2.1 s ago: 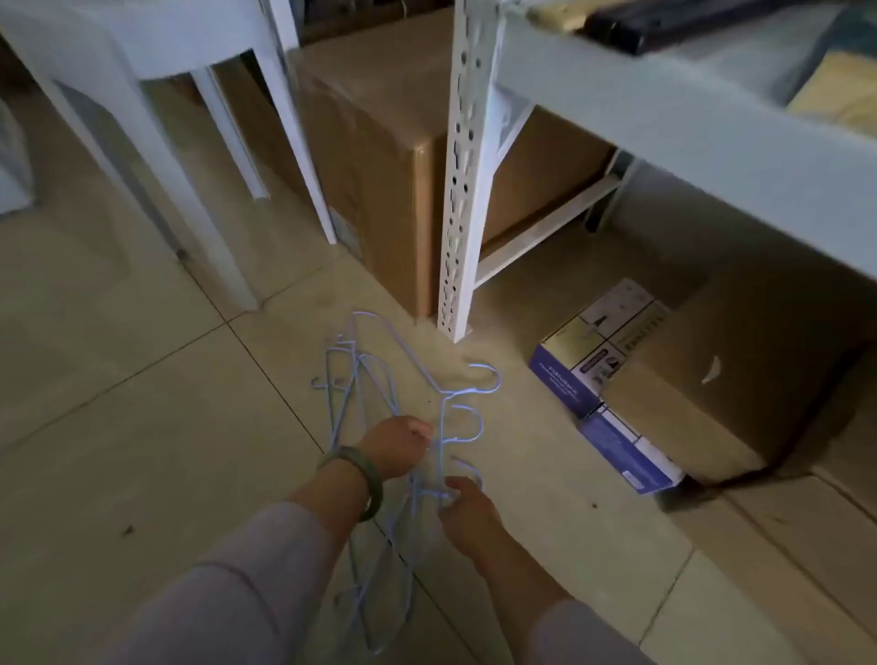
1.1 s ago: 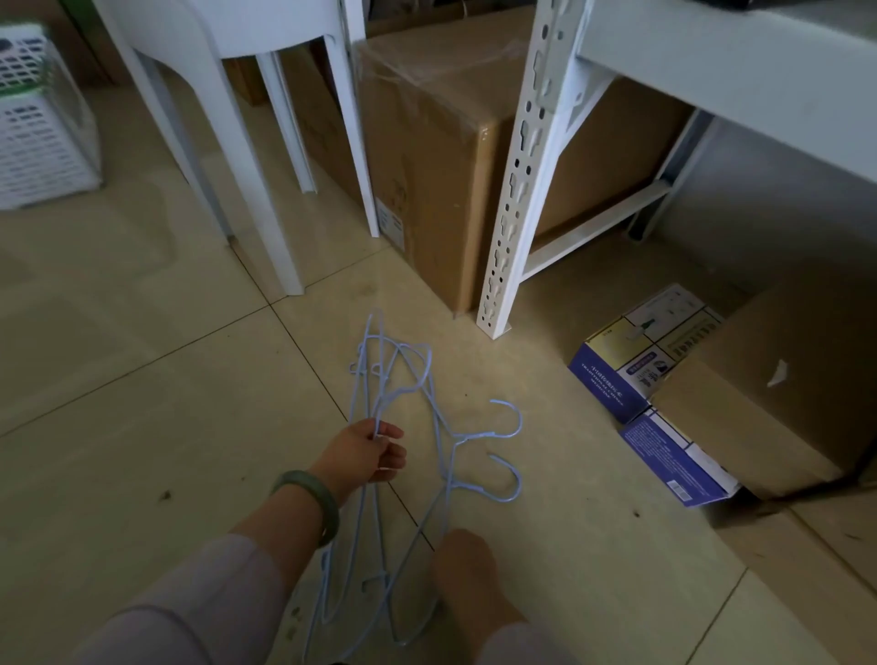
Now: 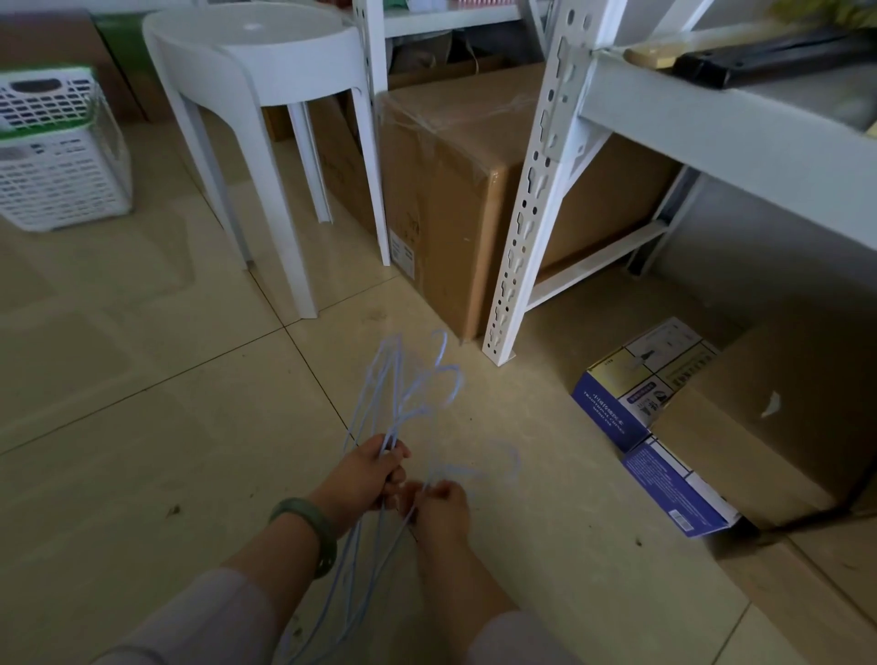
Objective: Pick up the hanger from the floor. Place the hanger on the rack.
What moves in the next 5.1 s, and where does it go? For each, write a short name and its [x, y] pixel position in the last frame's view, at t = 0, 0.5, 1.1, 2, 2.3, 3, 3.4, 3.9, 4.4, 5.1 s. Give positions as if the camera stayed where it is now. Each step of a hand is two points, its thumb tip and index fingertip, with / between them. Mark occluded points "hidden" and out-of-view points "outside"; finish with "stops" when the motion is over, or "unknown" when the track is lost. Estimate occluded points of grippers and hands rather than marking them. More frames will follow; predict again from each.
bunch of blue wire hangers: [363, 487] [380, 404] [431, 294] hidden hidden hidden hidden hidden hidden hidden
blue wire hanger: [392, 494] [440, 397] [446, 301] hidden hidden hidden hidden hidden hidden hidden
left hand: [400, 448]/[408, 458] [383, 355]/[403, 357] [443, 237]/[458, 228] unknown
right hand: [420, 507]/[428, 487] [468, 354]/[464, 343] [437, 213]/[430, 238] unknown

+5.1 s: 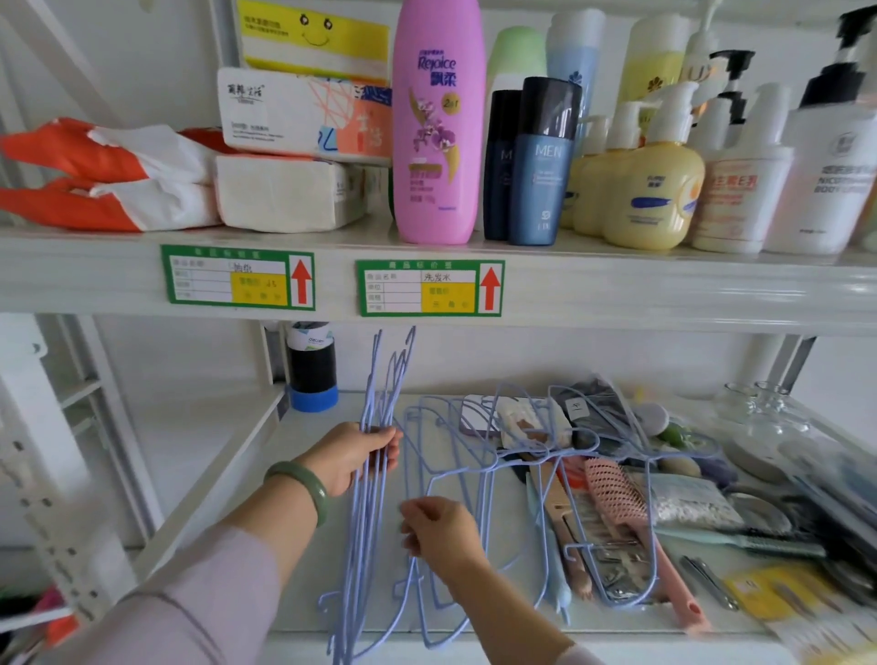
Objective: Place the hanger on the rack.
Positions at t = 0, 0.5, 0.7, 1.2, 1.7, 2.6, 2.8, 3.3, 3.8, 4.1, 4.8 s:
bunch of blue wire hangers: [363, 507] [367, 525] [377, 526] [384, 499] [372, 457] [403, 524] [399, 519] [385, 515] [410, 518] [388, 516] [421, 512]
left hand: [394, 431]/[403, 440] [407, 452]/[413, 463] [412, 452]/[418, 462] [410, 418]/[408, 425] [387, 361]/[396, 365] [432, 449]/[433, 458] [426, 443]/[428, 452] [414, 438]/[416, 448] [436, 455]/[432, 456] [423, 462]/[417, 463] [447, 440]/[449, 454]
right hand: [405, 508]/[400, 513] [434, 535]/[436, 540] [426, 519]/[426, 532] [462, 507]/[460, 514] [496, 500]/[485, 500] [451, 537]/[475, 527] [466, 545]/[475, 542] [461, 492]/[453, 515] [472, 510]/[464, 502] [485, 535]/[487, 532] [451, 522]/[444, 517]

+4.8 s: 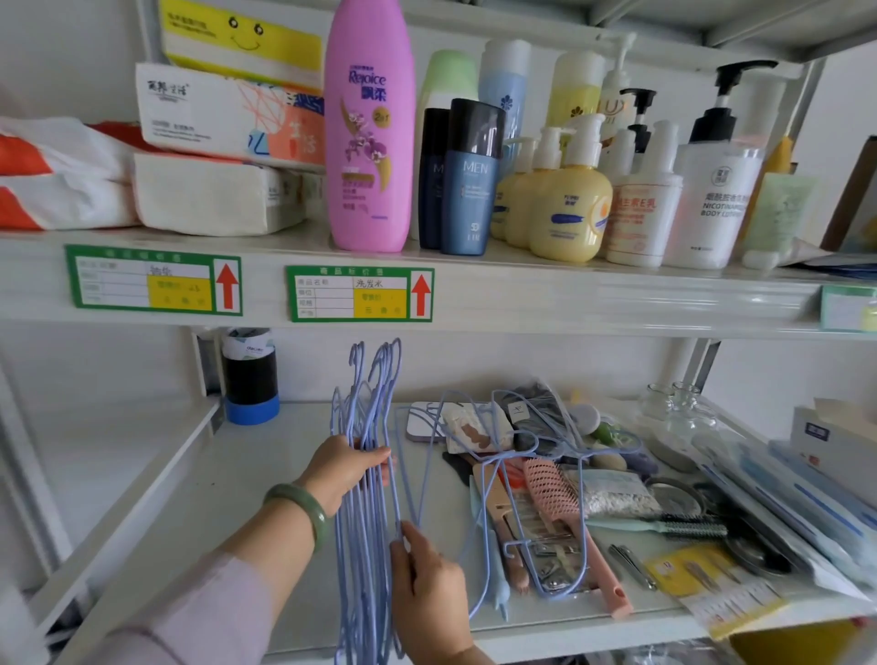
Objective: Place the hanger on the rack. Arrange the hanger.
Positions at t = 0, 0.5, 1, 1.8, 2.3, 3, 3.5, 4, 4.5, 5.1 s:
bunch of blue wire hangers: [362, 521] [368, 528] [369, 528] [373, 525] [358, 520] [408, 514] [408, 511] [407, 513] [406, 517] [406, 523]
blue wire hanger: [455, 505] [459, 513] [425, 501] hidden hidden hidden hidden hidden hidden hidden
blue wire hanger: hidden hidden [464, 499] [453, 498] [425, 500] hidden hidden hidden hidden hidden
blue wire hanger: [543, 487] [543, 487] [543, 487] [543, 487] [543, 487] [546, 486] [529, 471] [453, 477] [434, 500] hidden
left hand: [389, 447]/[390, 460] [402, 471]/[398, 473] [404, 463]/[409, 469] [401, 467]/[398, 468] [398, 455]/[396, 459] [431, 456]/[430, 453] [434, 455]/[434, 453] [430, 467]/[437, 459] [425, 465]/[433, 461] [430, 466]/[428, 461]
right hand: [390, 528]/[385, 525] [499, 551]/[490, 534] [436, 518]/[436, 490] [465, 543]/[473, 544] [425, 505]/[419, 490] [571, 526]/[589, 519] [561, 481]/[548, 475] [466, 522]/[458, 500] [434, 565]/[432, 534] [435, 487]/[438, 464]

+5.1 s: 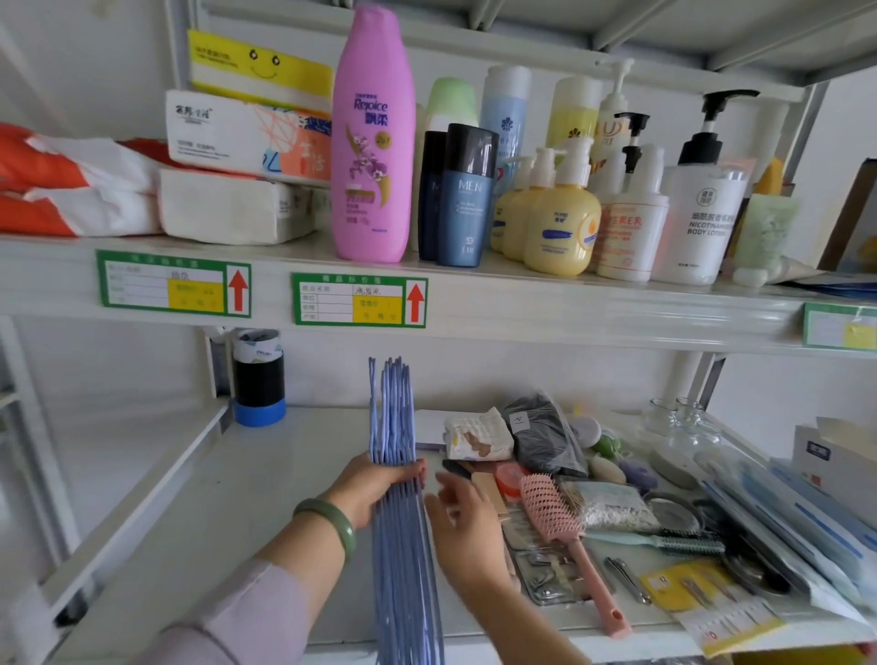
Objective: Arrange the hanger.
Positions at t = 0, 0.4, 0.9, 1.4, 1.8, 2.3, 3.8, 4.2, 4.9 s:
bunch of blue wire hangers: [401, 524] [405, 517] [411, 512] [419, 510] [405, 504] [407, 505] [383, 503] [374, 495] [346, 506]
left hand: [426, 469]/[424, 465] [441, 490]/[436, 490] [440, 482]/[446, 485] [448, 494]/[457, 496] [431, 460]/[440, 461] [431, 446]/[444, 451] [347, 479]/[317, 483] [362, 478]/[387, 497] [305, 529]/[314, 534]
right hand: [430, 489]/[434, 467] [382, 437]/[391, 431] [385, 425]/[383, 414] [398, 424]/[393, 411] [421, 420]/[443, 433] [381, 515]/[376, 521] [374, 498]/[394, 513] [372, 468]/[396, 478] [352, 536]/[360, 539]

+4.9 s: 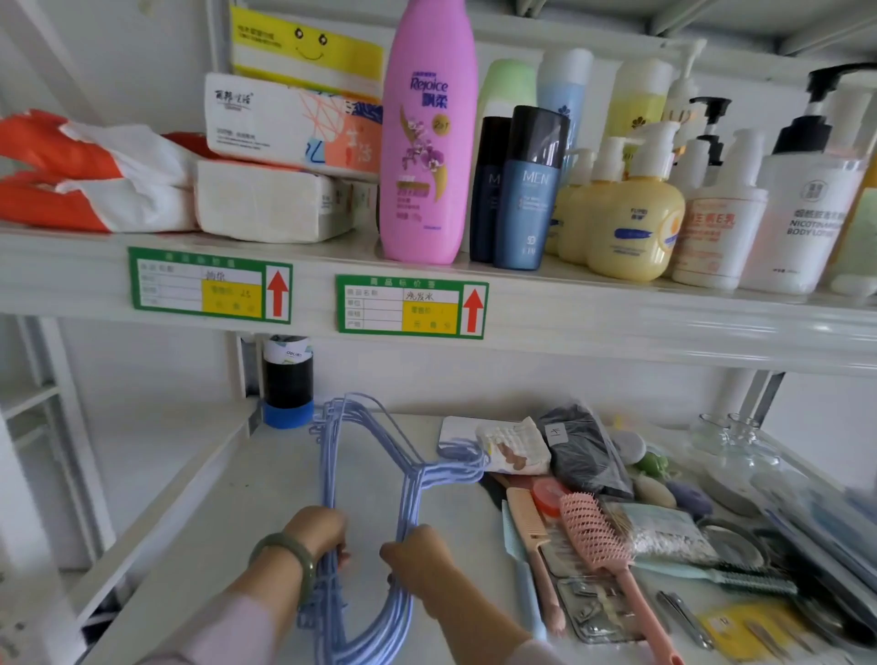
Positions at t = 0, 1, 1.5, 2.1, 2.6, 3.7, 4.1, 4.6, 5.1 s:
bunch of blue wire hangers: [377, 521] [364, 531] [370, 528] [369, 530] [367, 532] [362, 515] stops
left hand: [334, 543]/[343, 548] [324, 526]/[315, 522] [326, 520]/[321, 516] [350, 544]/[312, 503] outside/[329, 663] [341, 618]/[334, 603] [343, 511]/[318, 487] [314, 517]/[312, 511] [330, 505]/[318, 507]
right hand: [385, 555]/[392, 558] [391, 542]/[398, 535] [393, 561]/[402, 552] [394, 562]/[403, 550] [394, 563]/[401, 557] [384, 550]/[390, 548] [381, 547]/[378, 561] [373, 527]/[367, 534] [373, 518]/[383, 534]

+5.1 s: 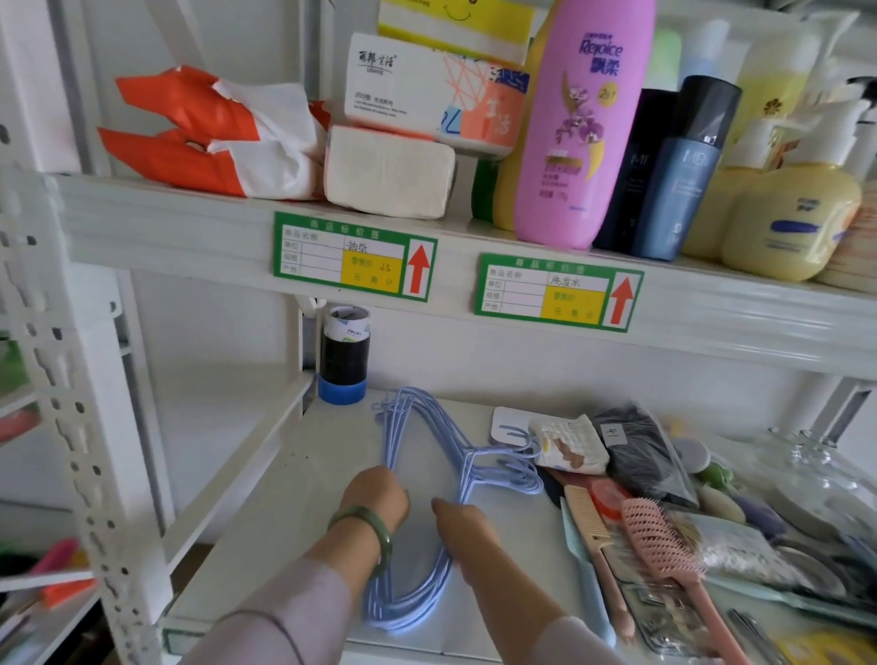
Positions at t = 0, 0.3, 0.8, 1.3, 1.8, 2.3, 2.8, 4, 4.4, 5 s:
left hand: [396, 485]/[381, 486] [387, 489]/[381, 482] [388, 487]/[386, 476] [389, 492]/[382, 477] [385, 489]/[375, 481] [403, 486]/[381, 486] [407, 454]/[386, 457] [411, 475]/[391, 475] [386, 486]/[380, 498] [394, 498]/[380, 503]
right hand: [437, 503]/[443, 519] [462, 491]/[470, 496] [495, 478]/[492, 448] [495, 470]/[491, 458] [497, 471]/[496, 476] [492, 470]/[482, 448] [495, 470]/[475, 432] [464, 491]/[464, 525] [456, 522]/[453, 532] [464, 516]/[454, 513]

